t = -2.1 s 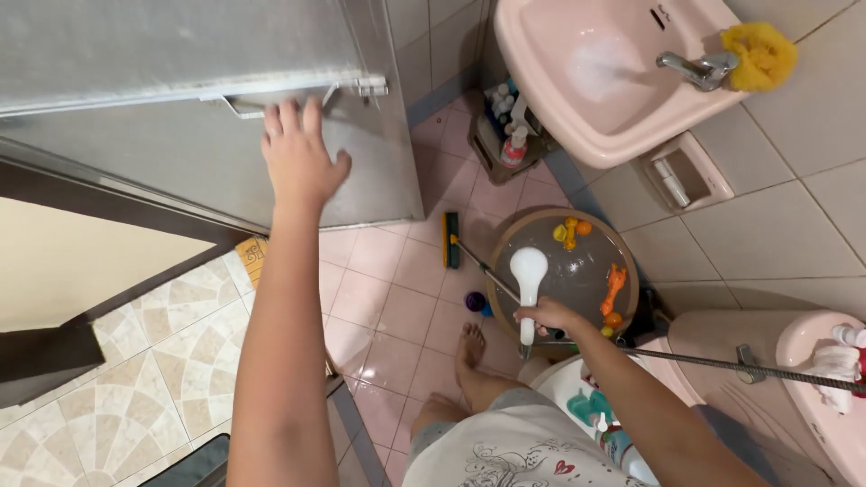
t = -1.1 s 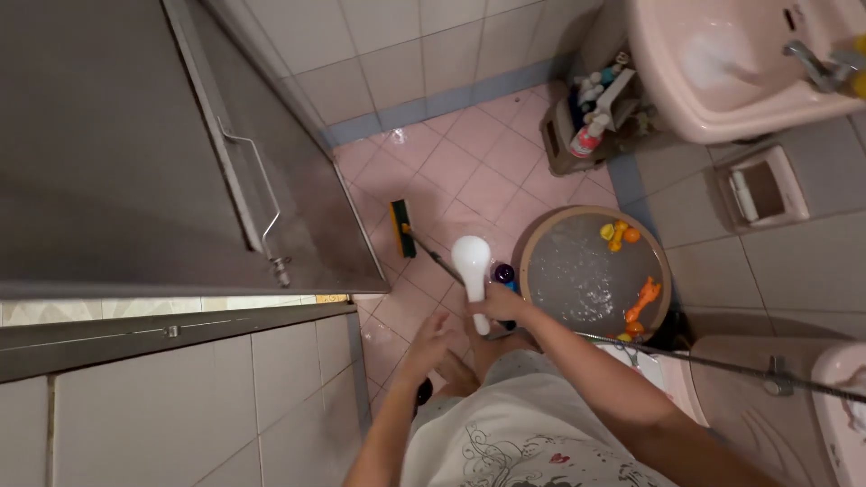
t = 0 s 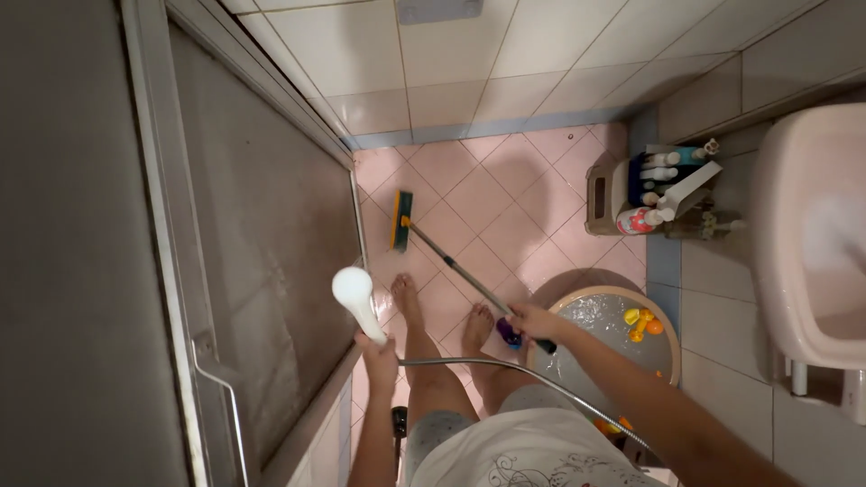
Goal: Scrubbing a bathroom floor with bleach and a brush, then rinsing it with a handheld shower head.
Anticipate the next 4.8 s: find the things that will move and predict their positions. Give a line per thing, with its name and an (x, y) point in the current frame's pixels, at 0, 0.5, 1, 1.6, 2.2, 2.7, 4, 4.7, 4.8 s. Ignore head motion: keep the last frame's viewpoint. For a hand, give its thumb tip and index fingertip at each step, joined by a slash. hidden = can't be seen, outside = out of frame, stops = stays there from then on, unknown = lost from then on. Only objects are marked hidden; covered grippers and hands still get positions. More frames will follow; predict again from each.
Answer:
white handheld shower head: (359, 299) (330, 283) (332, 245) (332, 217) (327, 221) (332, 250) (344, 254) stops
long-handled green and yellow floor brush: (449, 261) (409, 200) (461, 185) (424, 154) (463, 185) (413, 149) (485, 147) (432, 138) (419, 139)
left hand: (391, 333)/(370, 324) (351, 317)/(331, 310) (354, 281)/(333, 272) (363, 249)/(340, 243) (364, 244)/(340, 241) (372, 273)/(357, 273) (380, 279)/(362, 275) stops
right hand: (505, 316)/(503, 314) (461, 235)/(463, 238) (522, 206)/(523, 204) (490, 170)/(499, 172) (548, 215)/(546, 206) (478, 160)/(484, 163) (557, 169)/(563, 170) (494, 148)/(501, 151) (477, 151)/(484, 153)

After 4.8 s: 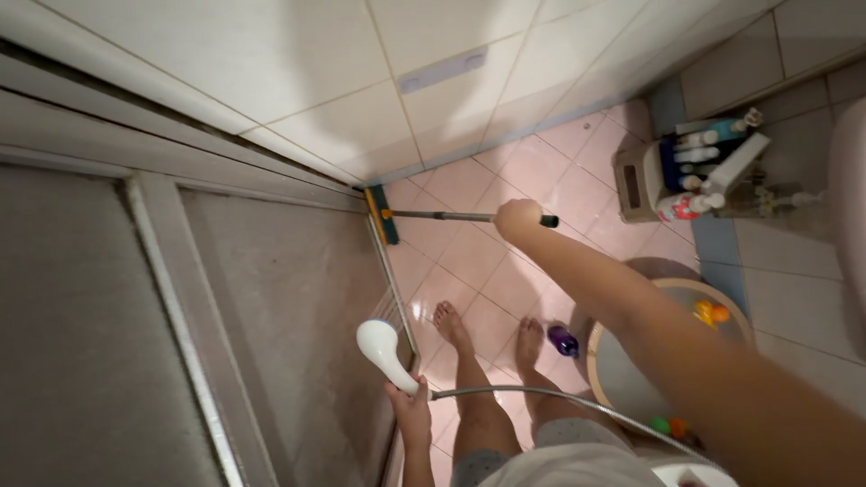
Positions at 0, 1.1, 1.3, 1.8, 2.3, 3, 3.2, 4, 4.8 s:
white handheld shower head: (382, 350) (454, 291) (461, 282) (512, 250) (598, 187) (663, 171) (652, 176) (565, 221) (526, 249)
long-handled green and yellow floor brush: (441, 215) (545, 227) (615, 209) (645, 229) (704, 257) (709, 290) (704, 291) (705, 189) (717, 226)
left hand: (423, 378)/(404, 373) (493, 327)/(469, 311) (500, 319)/(477, 303) (540, 297)/(524, 279) (616, 241)/(605, 221) (672, 227)/(659, 197) (663, 231)/(647, 205) (589, 272)/(573, 252) (549, 300)/(534, 283)
right hand: (506, 222)/(513, 222) (607, 271)/(611, 270) (670, 266)/(674, 271) (712, 312)/(712, 318) (762, 381)/(763, 375) (766, 427)/(766, 416) (766, 426)/(764, 415) (722, 258)/(720, 265) (758, 317)/(746, 310)

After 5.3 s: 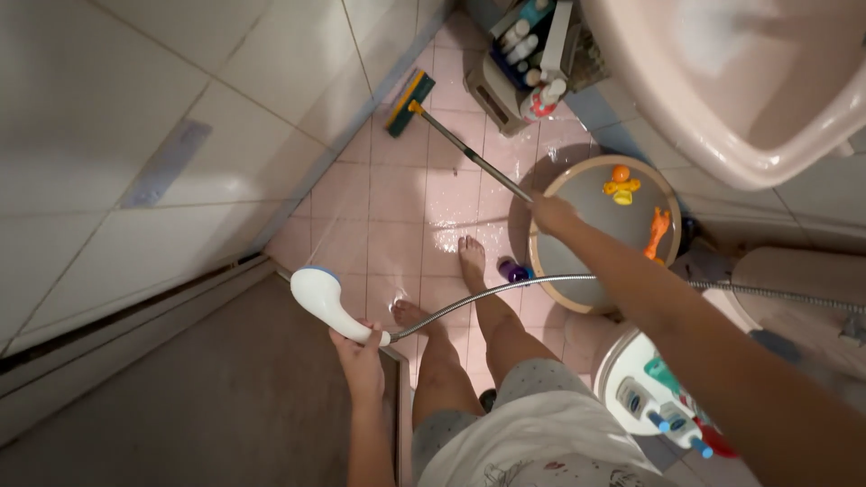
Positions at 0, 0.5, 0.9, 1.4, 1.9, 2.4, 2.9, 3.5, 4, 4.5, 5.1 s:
white handheld shower head: (326, 302) (332, 309) (369, 349) (413, 387) (422, 388) (405, 394) (391, 390) (433, 324) (450, 288) (455, 291) (402, 331)
long-handled green and yellow floor brush: (470, 153) (535, 204) (461, 220) (459, 246) (463, 252) (565, 211) (532, 228) (520, 221) (552, 235) (552, 234) (491, 187)
left hand: (377, 327)/(351, 316) (377, 336)/(352, 324) (387, 359)/(385, 360) (423, 386)/(434, 390) (431, 389)/(446, 397) (417, 396)/(430, 398) (402, 393)/(421, 391) (446, 331)/(458, 335) (460, 295)/(472, 303) (466, 299)/(478, 307) (420, 334)/(431, 334)
right hand: (528, 206)/(532, 200) (625, 249)/(624, 239) (551, 243)/(547, 227) (553, 249)/(547, 236) (553, 249)/(543, 242) (674, 225)/(661, 213) (622, 270)/(614, 254) (600, 270)/(591, 253) (627, 297)/(618, 278) (625, 296)/(617, 276) (556, 245)/(555, 240)

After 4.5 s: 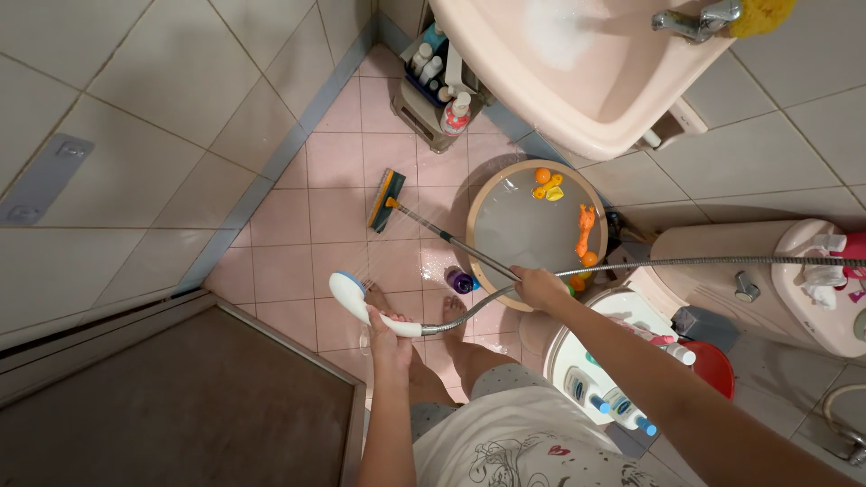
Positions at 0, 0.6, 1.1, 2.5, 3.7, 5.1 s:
white handheld shower head: (357, 302) (312, 349) (250, 339) (228, 283) (199, 281) (201, 311)
long-handled green and yellow floor brush: (445, 235) (386, 201) (430, 231) (355, 134) (299, 115) (308, 127)
left hand: (368, 308)/(382, 314) (330, 349)/(343, 347) (281, 345)/(281, 341) (268, 285)/(263, 283) (236, 294)/(229, 290) (237, 319)/(235, 315)
right hand: (517, 283)/(512, 266) (453, 245)/(454, 241) (483, 301)/(482, 295) (404, 195)/(415, 193) (305, 143)/(308, 156) (311, 200)/(322, 203)

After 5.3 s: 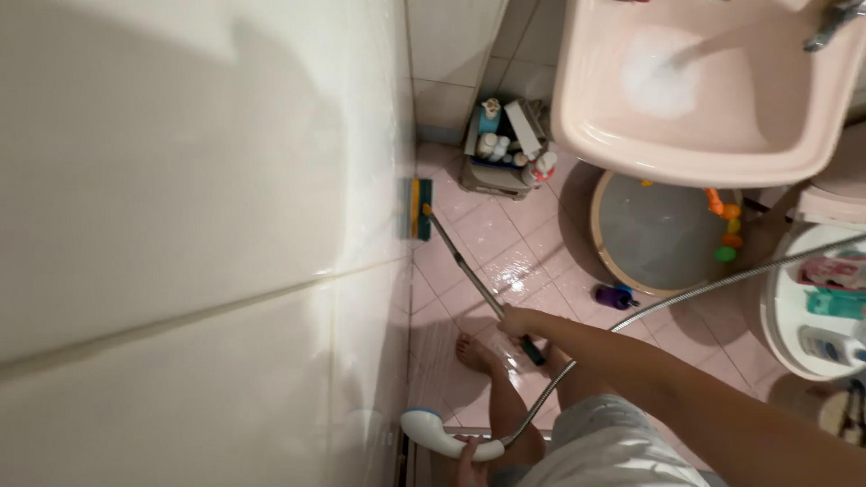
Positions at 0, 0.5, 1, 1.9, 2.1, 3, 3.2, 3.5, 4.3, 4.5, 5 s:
white handheld shower head: (434, 436) (429, 433) (429, 429) (436, 416) (434, 406) (431, 418) (428, 424) (431, 426) (427, 431) (430, 435) (424, 444)
long-handled green and yellow floor brush: (460, 260) (456, 260) (462, 249) (466, 242) (464, 281) (462, 238) (471, 320) (458, 246) (475, 259) (474, 274) (452, 285)
left hand: (471, 434)/(461, 429) (466, 434)/(457, 434) (469, 432)/(461, 430) (470, 414)/(470, 411) (470, 406)/(470, 404) (466, 414)/(465, 414) (462, 421)/(459, 422) (466, 424)/(464, 425) (464, 428)/(457, 427) (466, 432)/(462, 433) (459, 441)/(456, 443)
right hand: (479, 288)/(484, 281) (494, 332)/(500, 320) (503, 329)/(501, 309) (496, 321)/(503, 316) (503, 351)/(510, 342) (479, 303)/(482, 307) (498, 368)/(505, 371) (480, 308)/(481, 311) (484, 272)/(489, 285) (480, 269)/(486, 280) (484, 369)/(488, 370)

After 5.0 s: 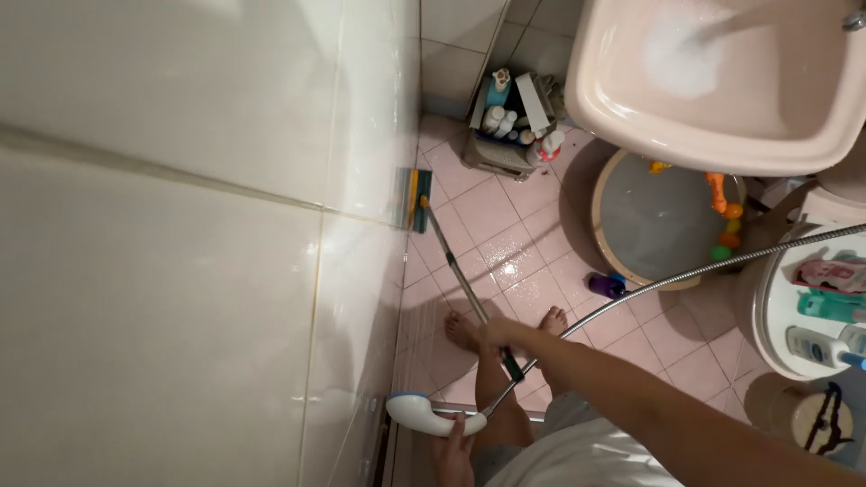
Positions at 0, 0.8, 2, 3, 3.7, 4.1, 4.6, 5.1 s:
white handheld shower head: (421, 417) (425, 428) outside outside outside outside outside outside
long-handled green and yellow floor brush: (451, 258) (504, 284) (512, 299) (467, 353) (555, 325) (516, 333) (586, 280) (532, 246)
left hand: (457, 414)/(453, 416) (462, 424)/(460, 425) (558, 484)/(544, 484) outside outside outside outside outside
right hand: (481, 344)/(484, 345) (558, 326)/(587, 335) (588, 296)/(608, 291) (547, 338)/(541, 326) (650, 308)/(649, 295) (599, 306)/(597, 298) (702, 280)/(704, 274) (632, 262)/(645, 259)

